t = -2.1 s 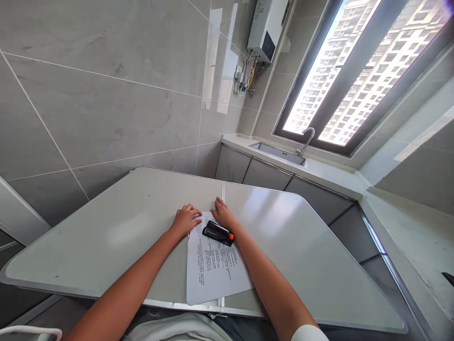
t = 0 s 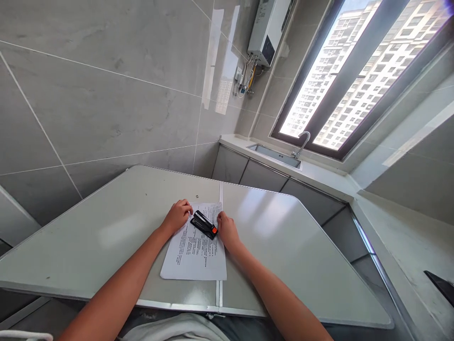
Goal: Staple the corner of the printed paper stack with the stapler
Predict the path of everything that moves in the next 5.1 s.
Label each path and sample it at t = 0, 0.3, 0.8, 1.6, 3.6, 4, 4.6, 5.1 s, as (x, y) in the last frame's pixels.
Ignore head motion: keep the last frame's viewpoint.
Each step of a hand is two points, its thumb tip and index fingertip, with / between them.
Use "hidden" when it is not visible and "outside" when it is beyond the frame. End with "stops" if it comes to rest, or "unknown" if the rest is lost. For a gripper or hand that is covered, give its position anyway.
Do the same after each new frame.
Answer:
printed paper stack: (196, 243) (209, 246) (214, 245) (220, 250) stops
black stapler with orange button: (204, 224) (204, 224) (226, 226) (221, 223) (219, 221) (218, 224) (219, 223) (223, 217)
left hand: (185, 213)/(191, 216) (196, 222)/(203, 224) (205, 234)/(210, 227) (205, 229)/(207, 224) (206, 231)/(205, 227) (206, 232)/(205, 227) (205, 231)/(204, 226) (206, 225)/(205, 212)
right hand: (221, 221)/(217, 221) (230, 222)/(226, 223) (227, 224)/(226, 220) (222, 227)/(220, 219) unknown

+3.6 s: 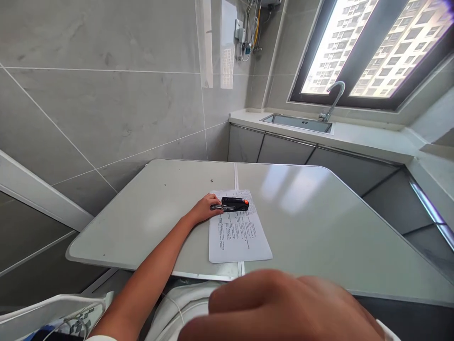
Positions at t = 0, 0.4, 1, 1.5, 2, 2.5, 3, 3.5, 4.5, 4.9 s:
black stapler with orange button: (233, 205) (233, 207) (234, 206) (237, 200) (229, 200) (229, 199) (233, 194) (236, 205) (232, 212) (238, 210)
left hand: (224, 214)/(222, 211) (224, 215)/(223, 211) (223, 215)/(222, 210) (223, 209)/(220, 197) (214, 195)/(220, 195) (214, 194)/(219, 194) (215, 197)/(217, 197) (212, 193)/(214, 192) (226, 210)/(226, 212) (213, 191)/(214, 195)

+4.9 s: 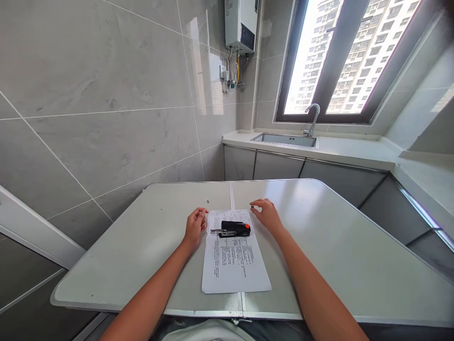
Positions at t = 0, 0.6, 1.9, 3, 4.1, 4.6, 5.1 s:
printed paper stack: (233, 253) (233, 253) (233, 253) (233, 253) (233, 253) (233, 253) (227, 241)
black stapler with orange button: (234, 229) (234, 229) (234, 229) (230, 228) (228, 228) (225, 238) (260, 213)
left hand: (207, 211)/(209, 215) (208, 209)/(213, 205) (203, 224)/(202, 226) (216, 231)/(217, 232) (209, 231)/(211, 233) (219, 240)/(215, 233) (217, 236)/(216, 225)
right hand: (252, 208)/(248, 206) (263, 211)/(259, 206) (241, 211)/(237, 205) (228, 222)/(223, 224) (225, 233)/(224, 225) (222, 243)/(219, 237) (255, 215)/(255, 210)

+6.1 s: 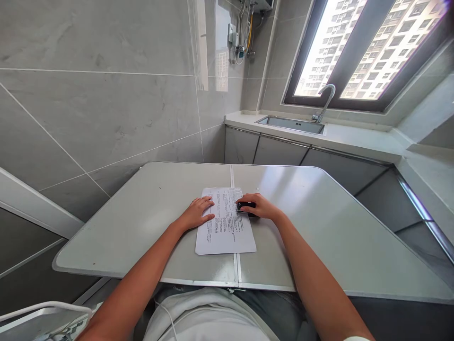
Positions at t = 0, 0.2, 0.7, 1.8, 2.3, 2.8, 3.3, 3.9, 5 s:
printed paper stack: (224, 221) (224, 221) (224, 222) (225, 222) (224, 221) (229, 227) (266, 238) (265, 236) (212, 239)
black stapler with orange button: (247, 207) (245, 207) (243, 208) (246, 207) (249, 189) (222, 216) (259, 225) (209, 228) (209, 228)
left hand: (215, 215)/(215, 206) (215, 216)/(216, 206) (215, 216)/(216, 206) (215, 216)/(216, 206) (214, 215)/(215, 206) (201, 199)/(205, 200) (204, 201)/(206, 202) (197, 198)/(195, 199) (194, 197)/(192, 198)
right hand: (240, 209)/(235, 204) (238, 209)/(233, 205) (236, 211)/(233, 208) (245, 214)/(244, 212) (251, 195)/(254, 197) (226, 223)/(227, 218) (264, 234)/(260, 224) (273, 195)/(272, 198) (203, 211)/(196, 205)

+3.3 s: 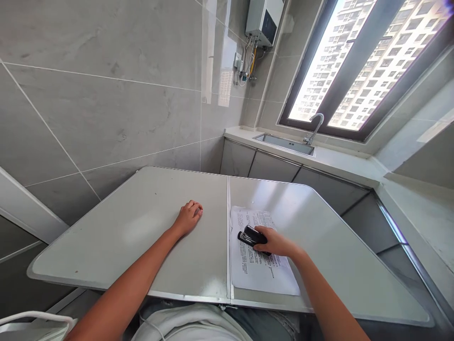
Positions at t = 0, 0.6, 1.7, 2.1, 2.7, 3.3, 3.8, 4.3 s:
printed paper stack: (260, 253) (258, 251) (205, 251) (205, 249) (205, 249) (204, 253) (224, 253) (231, 255)
black stapler with orange button: (254, 239) (205, 239) stops
left hand: (201, 211)/(202, 212) (195, 207)/(192, 208) (191, 205)/(189, 206) (193, 208)/(191, 208) (194, 208)/(192, 208) (193, 209)/(192, 209) (195, 209)/(194, 210) (204, 222)/(211, 226)
right hand: (258, 249)/(255, 238) (268, 210)/(266, 212) (199, 221)/(192, 214) (250, 205)/(246, 204) (219, 205)/(212, 204) (201, 225)/(196, 215) (217, 230)/(209, 218) (228, 229)/(226, 226)

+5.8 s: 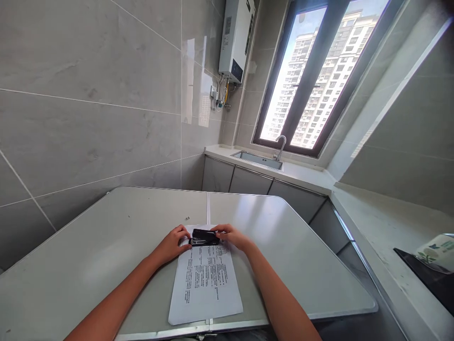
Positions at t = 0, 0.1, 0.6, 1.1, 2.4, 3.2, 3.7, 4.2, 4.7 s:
left hand: (192, 244)/(191, 241) (192, 244)/(192, 241) (192, 244)/(192, 240) (193, 243)/(192, 231) (187, 229)/(191, 225) (192, 243)/(193, 235) (181, 230)/(183, 231) (189, 228)/(193, 222) (179, 233)/(182, 234)
right hand: (215, 235)/(210, 231) (216, 236)/(211, 233) (217, 230)/(213, 225) (208, 240)/(204, 232) (206, 241)/(206, 230) (207, 237)/(199, 233) (241, 216)/(239, 216) (238, 221)/(236, 222) (234, 218)/(232, 216)

